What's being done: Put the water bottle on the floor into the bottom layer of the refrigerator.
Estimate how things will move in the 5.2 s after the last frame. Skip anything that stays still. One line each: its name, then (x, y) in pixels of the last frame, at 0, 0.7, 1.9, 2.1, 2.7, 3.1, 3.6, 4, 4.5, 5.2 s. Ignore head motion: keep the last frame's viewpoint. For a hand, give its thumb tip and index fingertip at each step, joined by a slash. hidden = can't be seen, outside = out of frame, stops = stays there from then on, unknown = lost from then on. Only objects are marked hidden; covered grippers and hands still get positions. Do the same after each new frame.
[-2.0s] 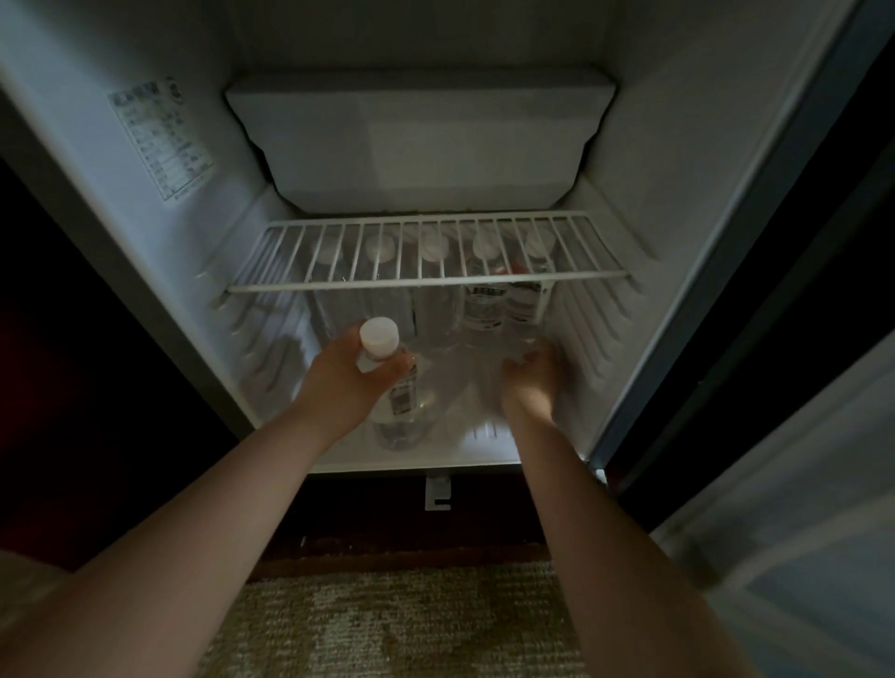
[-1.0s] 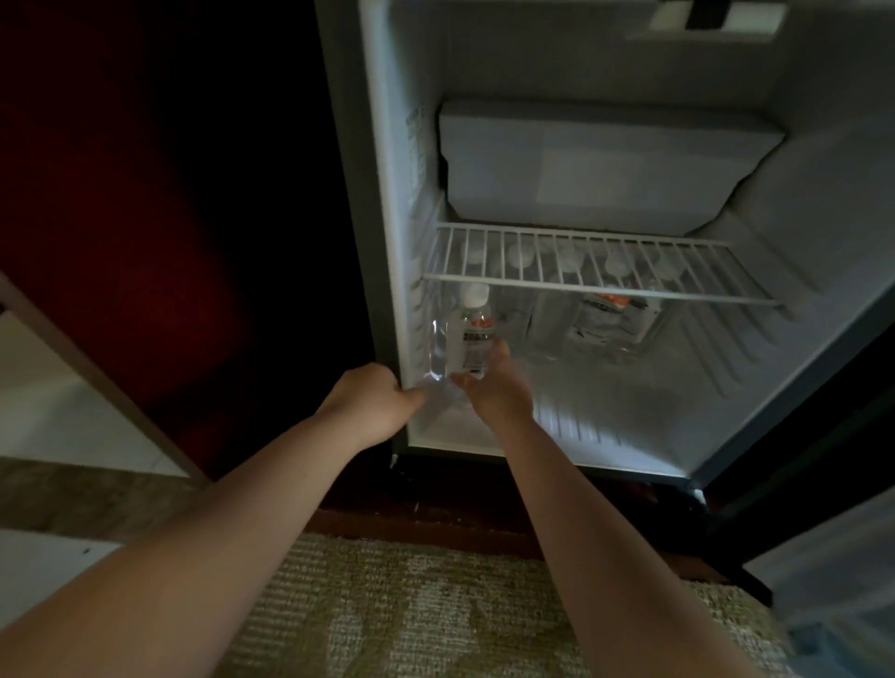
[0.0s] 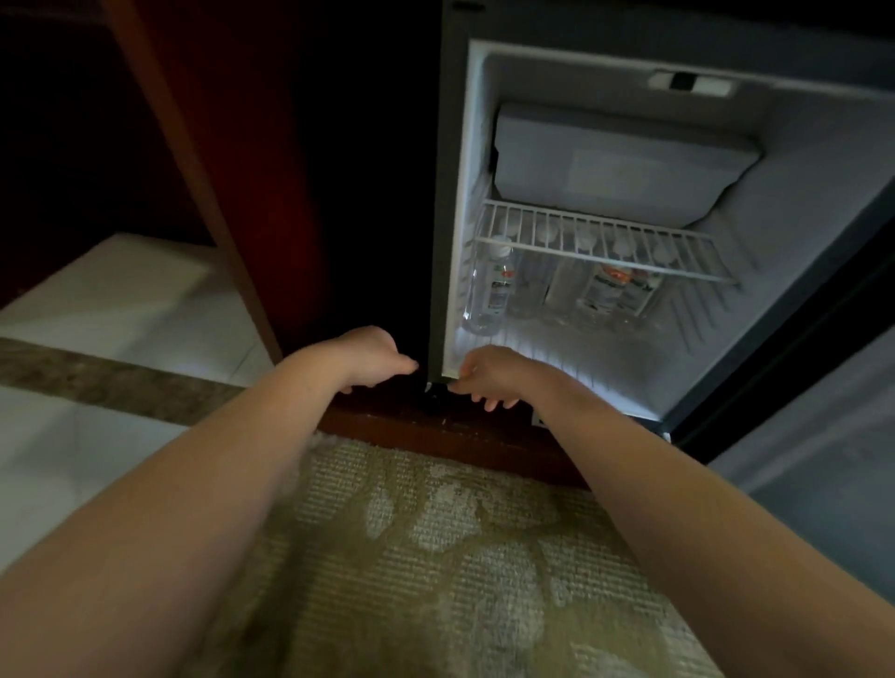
clear water bottle with white cap: hidden outside (119, 624) (145, 606) (319, 442) (543, 369) (569, 329) (546, 310) (534, 292) (536, 292)
clear water bottle with white cap: hidden outside outside outside (128, 581) (375, 435) (514, 364) (515, 334) (508, 317) (531, 327)
left hand: (418, 360)/(401, 361) outside outside/(34, 661) outside/(46, 659) (199, 523)/(162, 528) (398, 391)/(357, 387) (514, 364)/(491, 332) (519, 343)/(503, 313) (510, 329)/(492, 303) (531, 325)/(502, 315)
right hand: (447, 386)/(464, 389) (88, 676)/(132, 648) (85, 652)/(120, 589) (126, 593)/(163, 559) (293, 412)/(340, 392) (532, 343)/(558, 331) (552, 320)/(570, 306) (532, 297)/(557, 289) (517, 279)/(539, 269) (520, 370)/(511, 340)

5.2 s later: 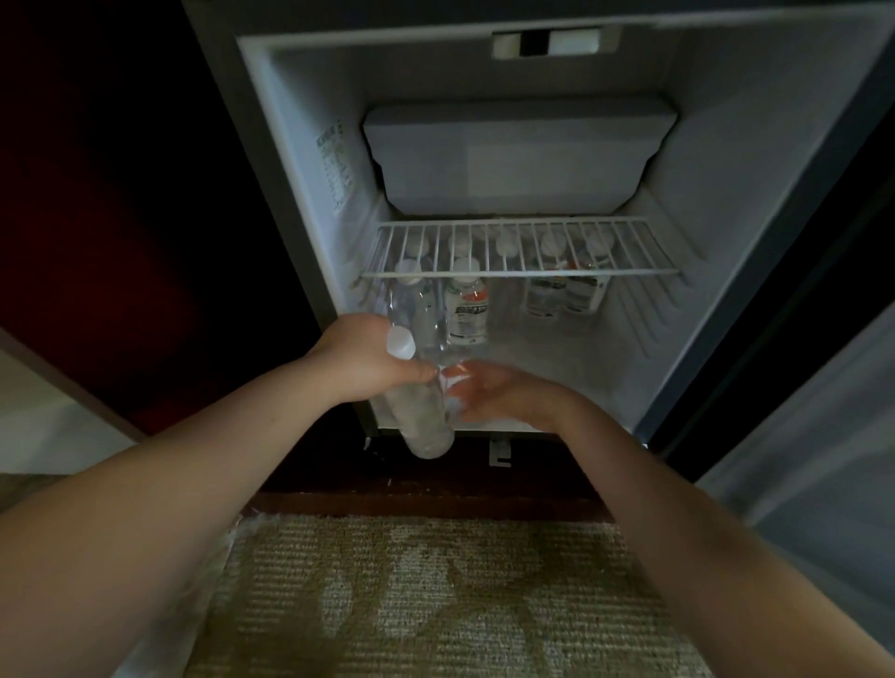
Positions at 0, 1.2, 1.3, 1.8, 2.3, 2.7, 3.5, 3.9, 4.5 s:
clear water bottle with white cap: (417, 396) (513, 313) (529, 313) (503, 310) (507, 319) stops
left hand: (443, 371)/(409, 364) (473, 452)/(449, 424) (473, 450)/(448, 422) (468, 447)/(446, 418) (476, 459)/(454, 469) (632, 554)/(600, 564) unknown
right hand: (454, 416)/(441, 379) (491, 346)/(534, 323) (500, 349)/(538, 335) (461, 346)/(508, 340) (505, 463)/(523, 445) (717, 601)/(723, 538) unknown

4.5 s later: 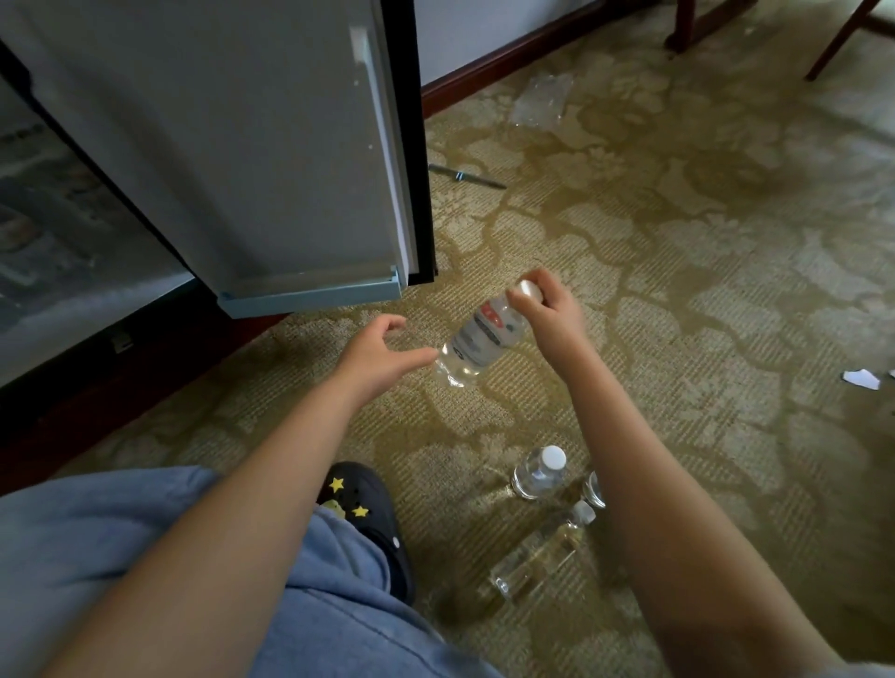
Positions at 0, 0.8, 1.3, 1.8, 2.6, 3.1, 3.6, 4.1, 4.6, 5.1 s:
clear water bottle with white cap: (487, 333) (413, 375) (408, 391) (401, 402) (125, 248) outside outside outside outside outside
clear water bottle with white cap: (538, 472) (538, 472) (538, 472) (536, 457) (336, 270) (12, 237) (17, 242) (76, 233) (61, 226) (70, 219)
left hand: (440, 349)/(409, 314) (450, 389)/(423, 360) (443, 405)/(414, 372) (434, 412)/(403, 379) (211, 235)/(152, 228) outside outside outside (3, 316)/outside (14, 327)/outside
right hand: (507, 287)/(511, 288) (490, 323)/(490, 327) (506, 480)/(576, 434) (516, 461)/(551, 440) (320, 268)/(337, 233) outside/(7, 190) outside/(30, 203) (68, 247)/(79, 210) (46, 237)/(69, 197) (90, 244)/(115, 227)

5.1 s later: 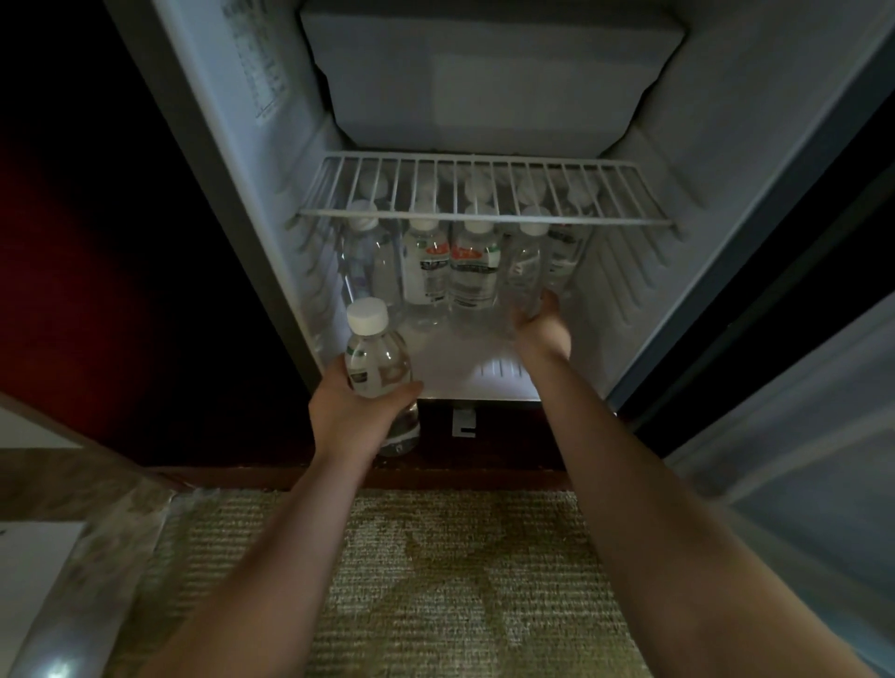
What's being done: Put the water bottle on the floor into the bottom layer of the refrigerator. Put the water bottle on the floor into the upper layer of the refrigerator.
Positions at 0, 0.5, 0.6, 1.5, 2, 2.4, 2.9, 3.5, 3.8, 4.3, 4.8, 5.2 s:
clear water bottle with white cap: (380, 375) (398, 343) (405, 347) (595, 314) (575, 285) (575, 286) (574, 274) (575, 280) (575, 280) (575, 280) hidden hidden
left hand: (419, 382)/(382, 358) (442, 353)/(400, 322) (448, 352)/(410, 325) (474, 420)/(436, 386) (474, 427)/(442, 380) (475, 432)/(443, 382) (470, 428)/(442, 387) (468, 454)/(438, 457) (501, 483)/(472, 466) unknown
right hand: (518, 302)/(543, 291) (409, 457)/(423, 367) (403, 460)/(423, 374) (539, 358)/(590, 345) (531, 331)/(572, 314) (544, 330)/(569, 339) (540, 298)/(558, 319) (488, 416)/(499, 413) (557, 462)/(564, 418) outside outside outside

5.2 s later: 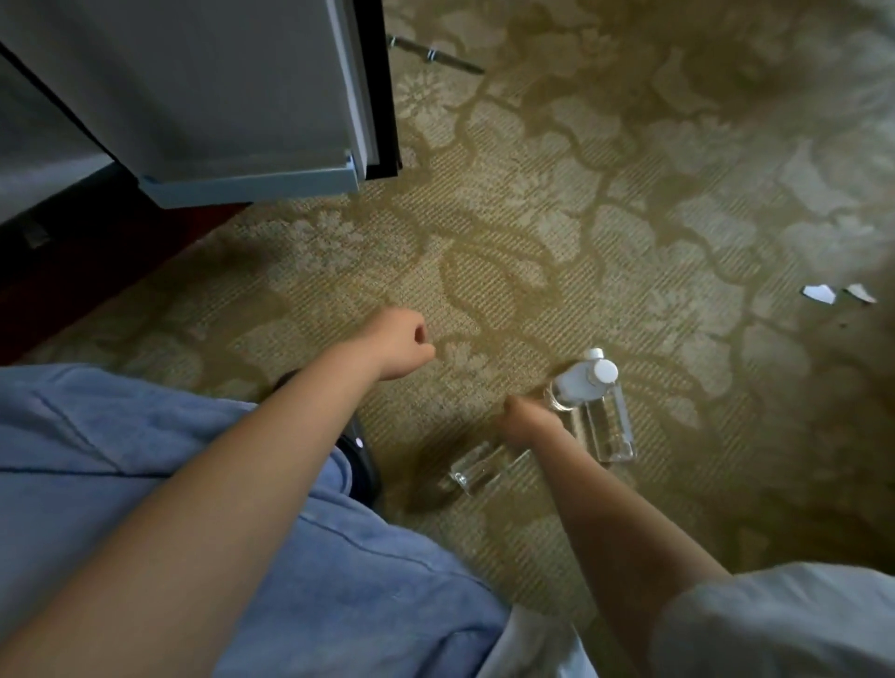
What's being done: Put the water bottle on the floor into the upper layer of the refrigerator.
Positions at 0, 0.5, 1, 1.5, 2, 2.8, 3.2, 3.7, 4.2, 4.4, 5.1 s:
clear water bottle with white cap: (492, 459) (481, 452) (415, 373) (400, 347) (419, 345) (341, 284) outside outside outside outside outside
clear water bottle with white cap: (582, 383) (582, 383) (582, 383) (582, 383) (588, 380) (455, 298) outside outside outside outside outside
left hand: (432, 347)/(422, 341) (430, 401)/(409, 353) (433, 411)/(419, 370) (415, 376)/(376, 357) (428, 366)/(388, 357) (370, 267)/(334, 285) outside outside outside outside outside
right hand: (499, 431)/(506, 422) (508, 457)/(481, 421) (450, 384)/(421, 331) (534, 324)/(584, 266) (550, 379)/(597, 383) (433, 296)/(451, 281) (152, 128)/(204, 106) outside outside outside outside

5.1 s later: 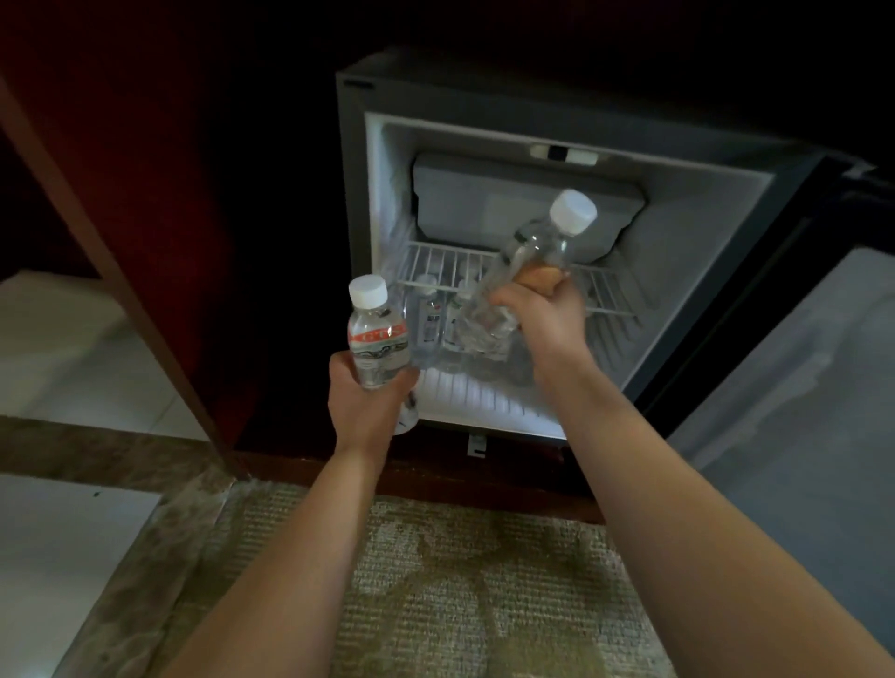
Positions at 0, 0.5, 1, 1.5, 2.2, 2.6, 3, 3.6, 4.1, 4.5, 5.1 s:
clear water bottle with white cap: (380, 351) (385, 328) (385, 321) (393, 325) (444, 292) (481, 299) (485, 259) (486, 204) stops
clear water bottle with white cap: (523, 274) (464, 217) (445, 189) (432, 194) stops
left hand: (415, 371)/(379, 352) (418, 351)/(384, 333) (413, 351)/(379, 327) (422, 354)/(387, 334) (479, 318)/(442, 293) (513, 320)/(479, 297) (398, 303)/(363, 293) (407, 328)/(355, 299) (410, 333)/(351, 303) (464, 369)/(445, 355) outside/(847, 614)
right hand: (488, 295)/(507, 274) (439, 226)/(456, 216) (418, 193)/(451, 172) (396, 207)/(432, 190) (441, 385)/(454, 331) (447, 376)/(475, 316) (463, 319)/(481, 283) (449, 254)/(490, 215) (449, 259)/(485, 225) (528, 324)/(530, 303) outside

